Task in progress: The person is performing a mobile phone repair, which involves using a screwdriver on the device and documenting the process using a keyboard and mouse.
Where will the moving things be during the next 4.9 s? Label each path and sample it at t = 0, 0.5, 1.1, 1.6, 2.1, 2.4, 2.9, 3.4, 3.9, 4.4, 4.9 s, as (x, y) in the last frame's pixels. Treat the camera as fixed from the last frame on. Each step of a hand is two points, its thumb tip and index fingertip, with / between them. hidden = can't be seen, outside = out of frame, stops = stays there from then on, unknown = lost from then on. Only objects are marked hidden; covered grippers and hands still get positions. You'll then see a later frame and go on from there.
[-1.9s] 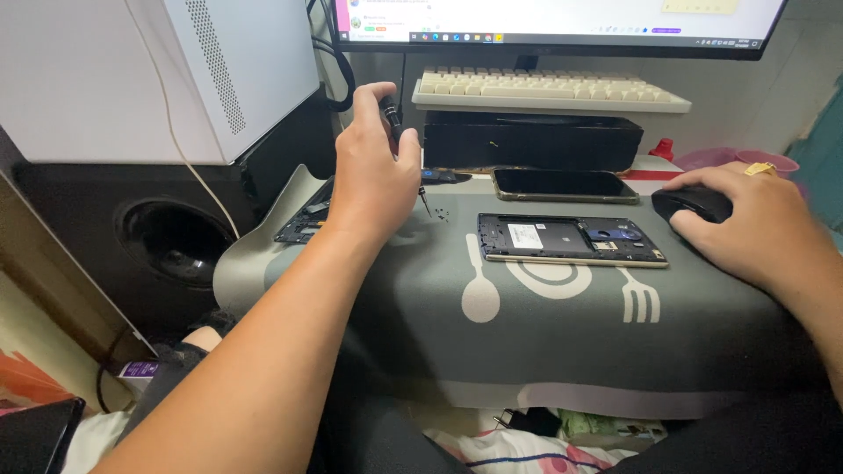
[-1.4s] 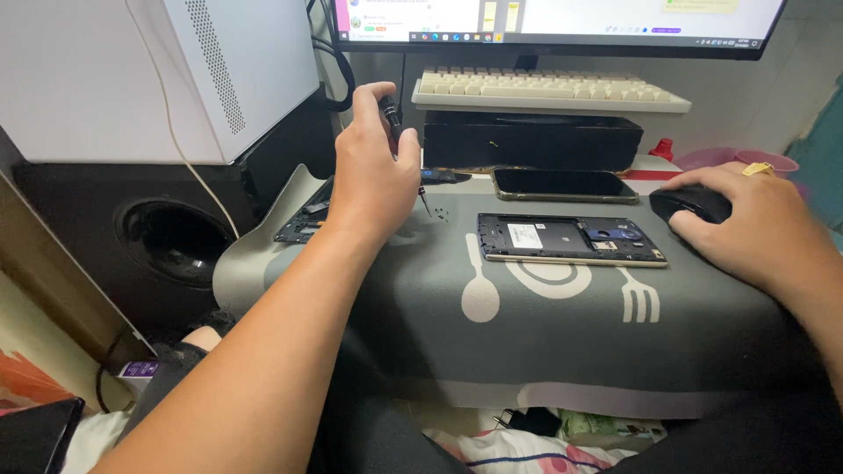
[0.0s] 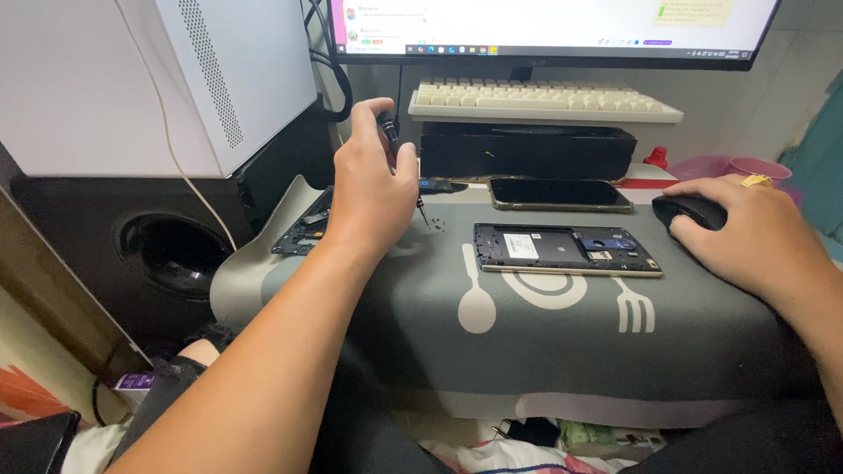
black precision screwdriver: (402, 167) (402, 166) (402, 164) (402, 164) (401, 164) (402, 162) (449, 162) (469, 163) (473, 162) (474, 162) (443, 153)
left hand: (403, 146)/(393, 110) (402, 145)/(391, 109) (402, 144)/(390, 108) (403, 143)/(390, 108) (402, 144)/(390, 108) (404, 144)/(391, 105) (454, 148)/(440, 106) (470, 150)/(474, 107) (481, 150)/(482, 101) (483, 160)/(483, 96) (450, 156)/(421, 90)
right hand: (681, 222)/(665, 197) (679, 222)/(664, 200) (682, 222)/(661, 194) (680, 220)/(660, 195) (678, 222)/(661, 195) (679, 218)/(661, 193) (503, 253)/(497, 232) stops

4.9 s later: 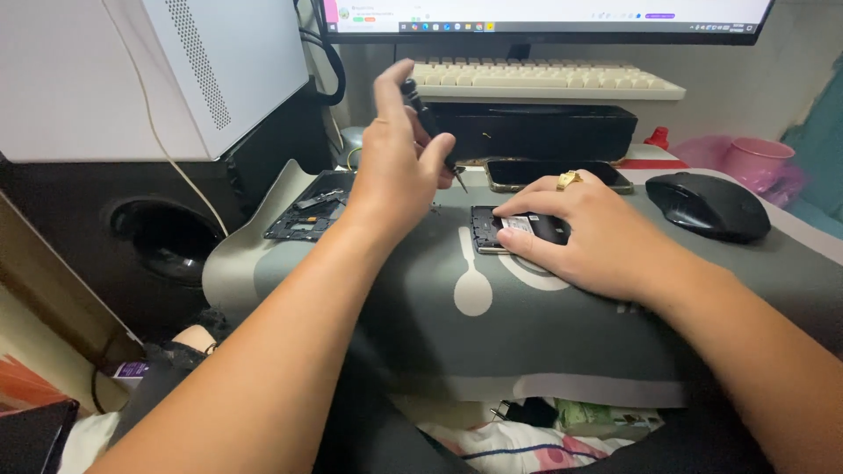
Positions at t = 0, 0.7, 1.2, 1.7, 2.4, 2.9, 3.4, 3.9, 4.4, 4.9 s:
black precision screwdriver: (436, 136) (470, 145) (465, 143) (415, 137) (416, 129) (422, 134) stops
black computer mouse: (709, 207) (709, 207) (709, 207) (698, 201) (687, 195) (687, 196) (692, 196) (699, 196) stops
left hand: (444, 139)/(412, 70) (474, 149)/(480, 71) (473, 149)/(469, 72) (421, 140)/(411, 122) (424, 122)/(409, 108) (430, 127)/(415, 109) (442, 136)/(421, 113) stops
right hand: (504, 237)/(493, 220) (505, 238)/(494, 220) (504, 238)/(494, 219) (596, 176)/(590, 174) (664, 201)/(654, 174) (662, 202)/(651, 177) (669, 200)/(657, 179) (681, 204)/(675, 179) (681, 206)/(664, 181) (682, 206)/(663, 178)

